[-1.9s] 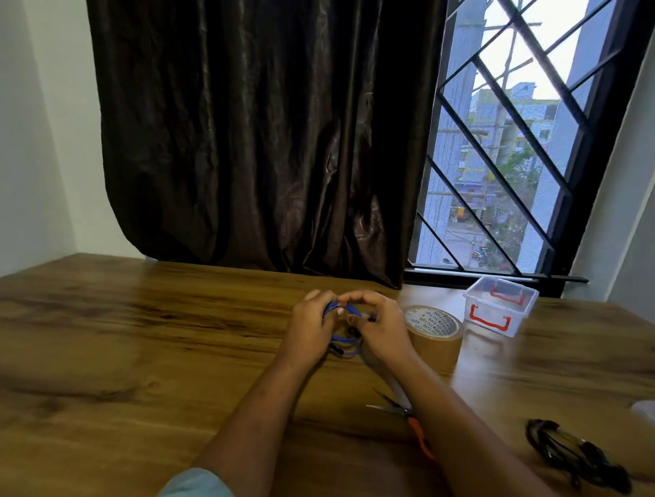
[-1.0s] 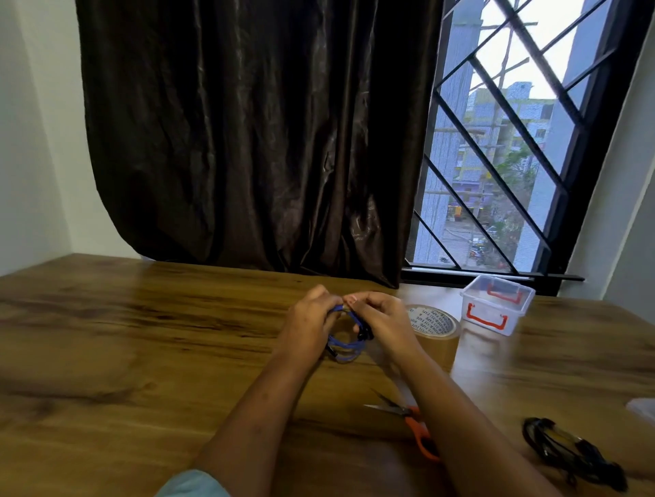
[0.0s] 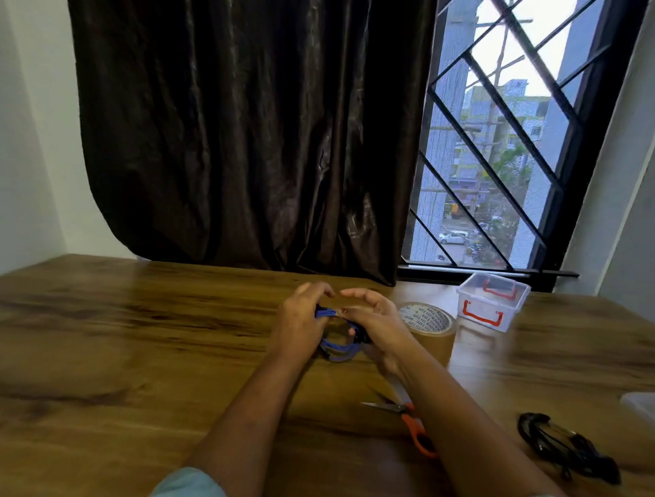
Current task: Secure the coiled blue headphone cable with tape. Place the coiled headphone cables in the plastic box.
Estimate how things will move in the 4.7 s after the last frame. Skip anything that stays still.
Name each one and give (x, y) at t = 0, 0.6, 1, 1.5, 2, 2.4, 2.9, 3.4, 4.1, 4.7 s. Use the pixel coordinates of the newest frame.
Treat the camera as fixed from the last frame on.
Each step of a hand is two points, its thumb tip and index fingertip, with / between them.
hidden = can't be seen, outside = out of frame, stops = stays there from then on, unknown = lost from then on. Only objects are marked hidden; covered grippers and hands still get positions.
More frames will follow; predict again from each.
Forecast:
coiled blue headphone cable: (341, 333) (343, 323) (342, 324) (336, 329) (401, 374) outside outside (535, 477) stops
left hand: (326, 315)/(334, 294) (332, 304)/(340, 305) (330, 311)/(332, 304) (319, 315)/(319, 309) (369, 358)/(370, 353) (523, 449)/(530, 456) (514, 448)/(505, 444) (492, 432)/(477, 407) (432, 326)/(437, 319) (402, 318)/(410, 316)
right hand: (339, 311)/(338, 295) (358, 292)/(353, 293) (356, 308)/(354, 299) (350, 305)/(348, 304) (411, 353)/(423, 340) (587, 474)/(614, 469) (573, 484)/(600, 476) (567, 440)/(555, 436) (511, 334)/(505, 324) (497, 322)/(498, 309)

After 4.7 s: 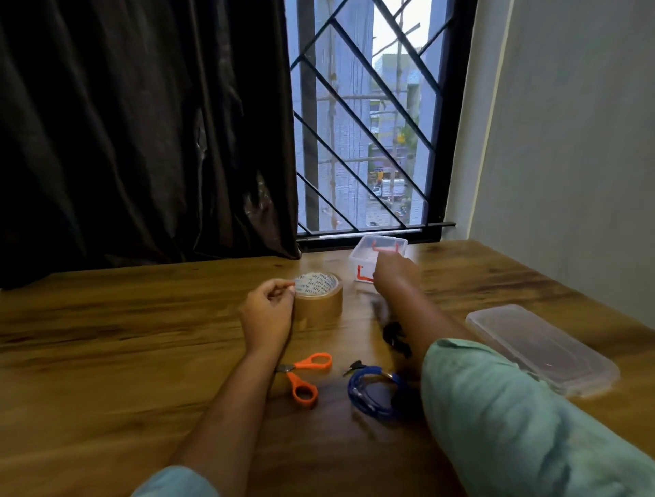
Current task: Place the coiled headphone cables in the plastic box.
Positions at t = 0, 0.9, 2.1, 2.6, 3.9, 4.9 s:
coiled black headphone cable: (395, 338) (395, 338) (395, 338) (410, 342) (137, 369) hidden
clear plastic box with red latches: (377, 258) (145, 393) (127, 417) stops
left hand: (290, 288)/(296, 284) (43, 384)/(76, 380) (370, 358)/(368, 351) (376, 323)/(374, 328) (128, 337)/(119, 327) (172, 331)/(180, 326)
right hand: (379, 275)/(381, 264) (239, 362)/(208, 364) (399, 369)/(407, 373) (425, 332)/(437, 335) (176, 343)/(175, 333) (235, 329)/(222, 328)

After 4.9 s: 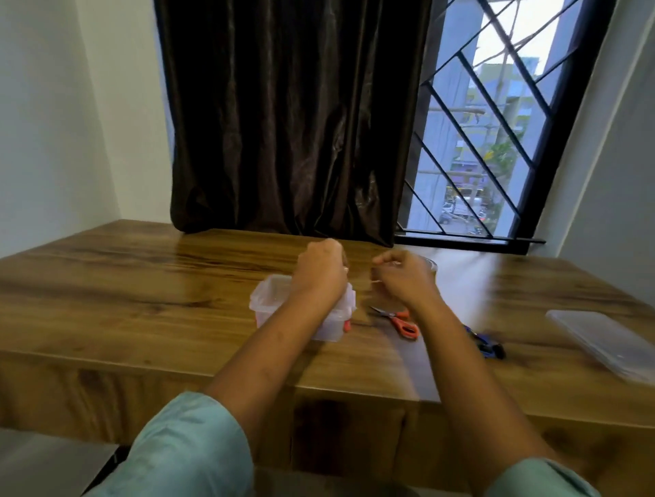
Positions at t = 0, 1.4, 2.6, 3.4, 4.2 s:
coiled blue headphone cable: (483, 343) (375, 266) (301, 308) stops
clear plastic lid: (609, 343) (609, 343) (609, 343) (592, 339) (336, 285)
left hand: (341, 263)/(343, 262) (361, 248)/(359, 250) (377, 279)/(383, 278) (524, 324)/(519, 317) (303, 269)/(302, 267)
right hand: (377, 270)/(373, 267) (391, 257)/(392, 260) (427, 295)/(421, 295) (566, 344)/(614, 328) (339, 312)/(352, 267)

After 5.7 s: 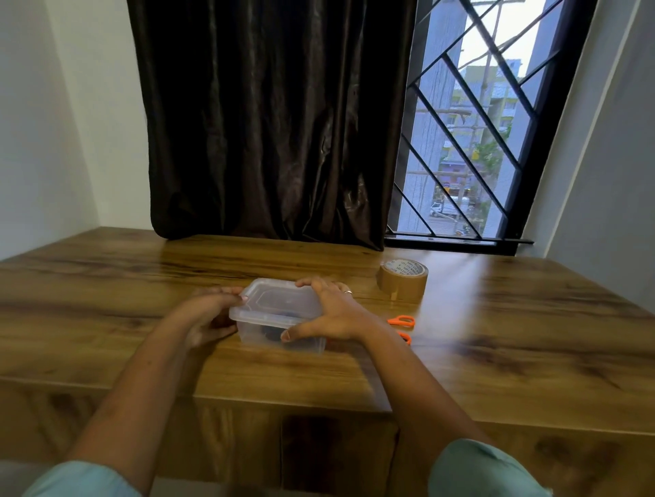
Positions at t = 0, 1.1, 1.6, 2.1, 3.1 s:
clear plastic box with red latches: (283, 325) (286, 321) (285, 321) (288, 318) (318, 256)
clear plastic lid: (285, 303) (287, 305) (284, 304) (286, 309) (318, 235)
left hand: (245, 302)/(247, 295) (243, 301)/(236, 293) (244, 298)/(245, 289) (237, 290)/(235, 291) (281, 248)/(282, 246)
right hand: (286, 334)/(295, 281) (314, 300)/(333, 303) (334, 299)/(333, 307) (339, 285)/(345, 299) (357, 251)/(349, 249)

